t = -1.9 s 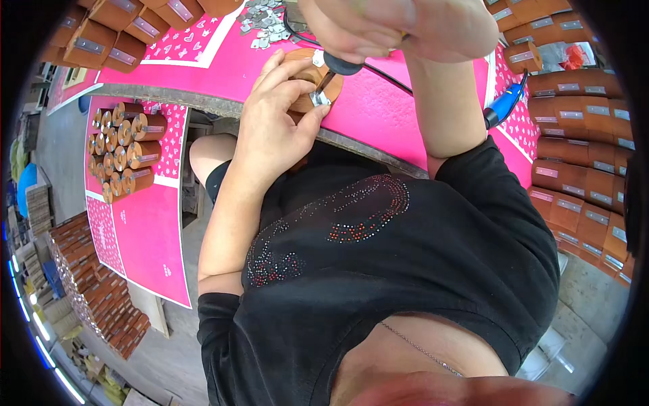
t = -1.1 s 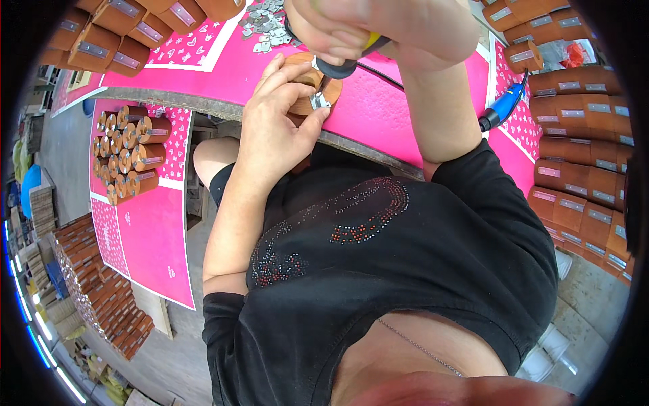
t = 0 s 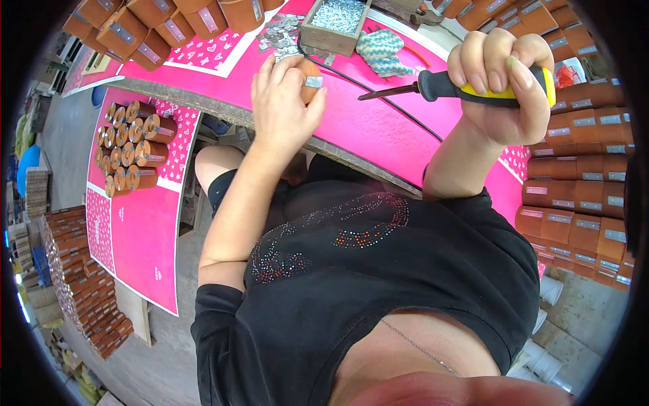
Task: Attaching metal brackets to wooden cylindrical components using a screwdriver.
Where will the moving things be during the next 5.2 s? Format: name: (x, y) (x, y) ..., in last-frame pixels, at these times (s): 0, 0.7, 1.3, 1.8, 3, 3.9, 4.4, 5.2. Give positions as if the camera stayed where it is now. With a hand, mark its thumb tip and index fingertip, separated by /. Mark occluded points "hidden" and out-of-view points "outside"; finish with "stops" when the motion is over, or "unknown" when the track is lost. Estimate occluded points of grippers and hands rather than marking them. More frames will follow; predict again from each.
black and yellow screwdriver: (456, 86) (369, 50) (351, 55) (302, 51) (296, 46) (315, 47) (304, 46) (330, 44)
wooden cylinder with metal brackets: (302, 81) (307, 90) (308, 89) (309, 89) (315, 90) (310, 90) (309, 92) (302, 94)
left hand: (318, 86)/(297, 82) (312, 104)/(305, 92) (313, 105)/(305, 95) (312, 107)/(301, 93) (311, 108)/(304, 96) (313, 107)/(305, 96) (314, 108)/(302, 102) (314, 124)/(289, 90)
right hand: (526, 80)/(520, 68) (393, 5)/(405, 2) (374, 13)/(386, 5) (260, 18)/outside (314, 5)/outside (330, 9)/outside outside outside

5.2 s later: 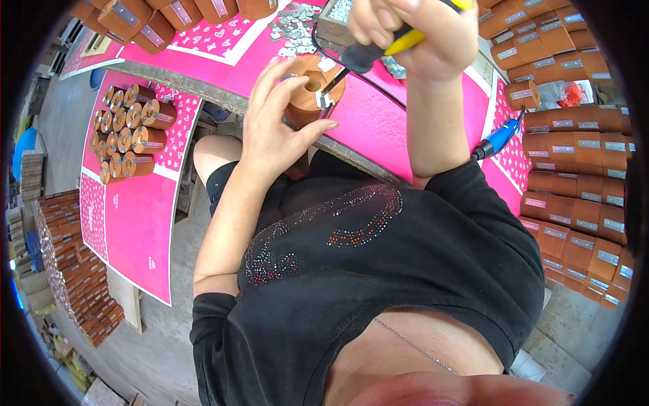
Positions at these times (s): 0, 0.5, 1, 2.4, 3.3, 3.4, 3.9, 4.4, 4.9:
black and yellow screwdriver: (373, 51) (466, 74) (459, 93) (428, 55) (320, 40) (317, 36) (323, 32) (407, 77) (489, 129)
wooden cylinder with metal brackets: (314, 89) (318, 84) (296, 76) (316, 73) (132, 195) (129, 185) (122, 184) stops
wooden cylinder with metal brackets: (125, 15) (125, 15) (125, 15) (125, 15) (125, 15) (125, 15) (125, 15) (91, 7) (320, 72)
left hand: (329, 124)/(306, 87) (329, 110)/(321, 87) (312, 92)/(295, 76) (310, 106)/(300, 83) (139, 191)/(129, 195) (136, 185)/(126, 188) (68, 142)/(53, 148) (134, 9)/(120, 4) (322, 88)/(315, 58)
right hand: outside (544, 73)/(549, 62) (529, 86)/(533, 72) (515, 35)/(516, 30) outside outside outside (445, 49)/(462, 48) (549, 130)/(558, 125)

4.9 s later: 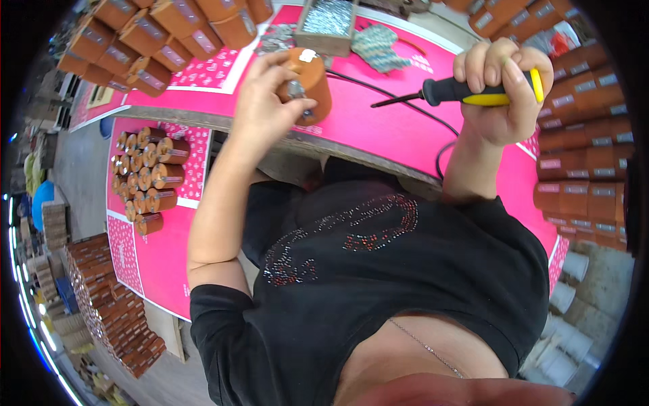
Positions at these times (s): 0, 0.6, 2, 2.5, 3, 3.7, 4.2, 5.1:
black and yellow screwdriver: (454, 91) (433, 75) (372, 70) (373, 76) (377, 69) (379, 72) (465, 79) (399, 61)
wooden cylinder with metal brackets: (303, 86) (346, 99) (349, 99) (348, 99) (347, 98) (345, 100) (323, 102) (322, 97)
left hand: (308, 100)/(294, 75) (353, 117)/(346, 99) (354, 119)/(345, 98) (351, 119)/(344, 103) (352, 120)/(344, 103) (352, 120)/(342, 105) (315, 123)/(317, 95) (331, 109)/(322, 101)
right hand: (514, 72)/(519, 62) (467, 32)/(483, 31) outside (387, 20)/(393, 8) (380, 14)/(388, 0) (362, 27)/(377, 12) (525, 54)/(524, 46) (433, 13)/(441, 9)

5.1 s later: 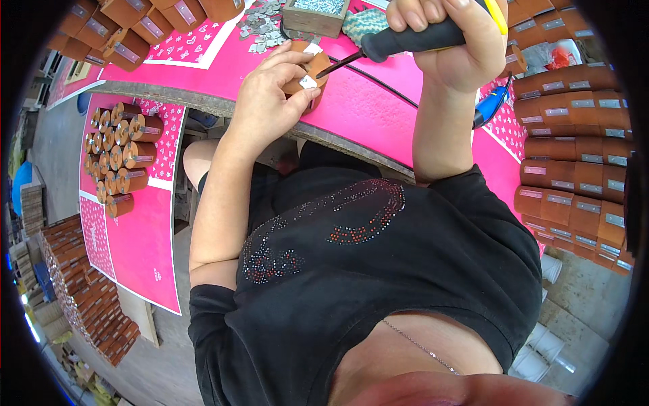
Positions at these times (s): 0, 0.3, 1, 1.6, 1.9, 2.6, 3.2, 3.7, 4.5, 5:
black and yellow screwdriver: (401, 41) (373, 34) (306, 30) (294, 32) (311, 27) (312, 30) (310, 29) (305, 27) (312, 32) (439, 53)
wooden cylinder with metal brackets: (304, 75) (304, 75) (305, 75) (306, 73) (306, 71) (305, 73) (306, 72) (305, 73) (306, 76) (280, 65)
left hand: (313, 88)/(304, 79) (312, 91)/(306, 78) (314, 93)/(306, 77) (315, 96)/(301, 81) (315, 94)/(300, 80) (310, 95)/(302, 82) (308, 95)/(302, 78) (308, 95)/(303, 80) (315, 96)/(305, 74) (303, 86)/(282, 68)
right hand: outside outside outside outside outside outside outside outside outside (518, 42)/(521, 30)

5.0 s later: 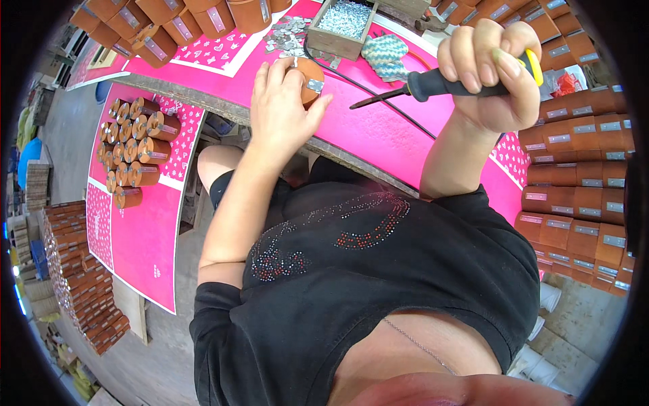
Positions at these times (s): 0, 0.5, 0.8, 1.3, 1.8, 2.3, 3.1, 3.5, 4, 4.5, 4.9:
black and yellow screwdriver: (444, 82) (392, 63) (372, 61) (329, 58) (326, 59) (333, 52) (344, 54) (356, 48) (348, 62) (258, 71) (221, 121)
wooden cylinder with metal brackets: (303, 82) (315, 88) (312, 90) (311, 90) (313, 89) (313, 87) (317, 87) (310, 85) (149, 180) (141, 203) (137, 205)
left hand: (323, 104)/(305, 85) (325, 108)/(312, 97) (322, 108)/(310, 98) (321, 110)/(309, 97) (323, 109)/(312, 95) (321, 109)/(313, 98) (324, 108)/(312, 98) (326, 112)/(313, 86) (172, 180)/(151, 179) (153, 196)/(142, 202) (188, 201)/(172, 210)
right hand: (512, 72)/(514, 61) (427, 24)/(442, 19) (398, 18)/(414, 13) outside outside (333, 9)/outside (332, 20)/outside (411, 9)/outside (408, 17)/(397, 0) (258, 28)/(267, 17) (204, 95)/(207, 85)

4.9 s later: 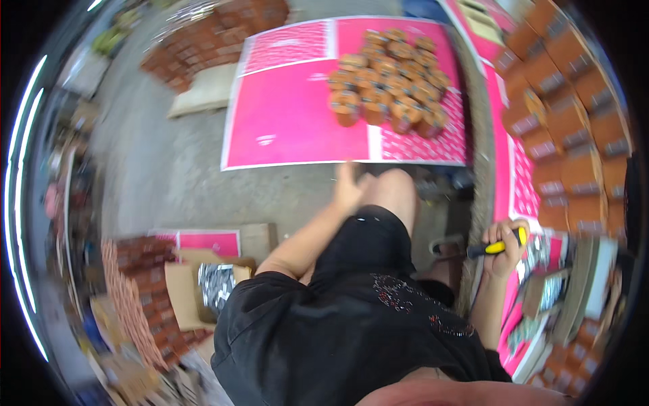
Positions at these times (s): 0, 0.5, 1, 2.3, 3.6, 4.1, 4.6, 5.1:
black and yellow screwdriver: (485, 249) (473, 228) (474, 226) (473, 225) (474, 225) (474, 225) (484, 223) (503, 308)
left hand: (371, 176)/(354, 156) (362, 209)/(351, 193) (361, 236)/(359, 225) (365, 234)/(359, 227) (375, 244)/(371, 224) (376, 245)/(371, 226) (384, 246)/(385, 227) outside
right hand: (507, 229)/(514, 227) (496, 197)/(497, 201) (497, 194)/(499, 200) (497, 193)/(499, 197) (497, 193)/(499, 198) (497, 193)/(499, 198) (497, 195)/(499, 197) (535, 290)/(537, 290)

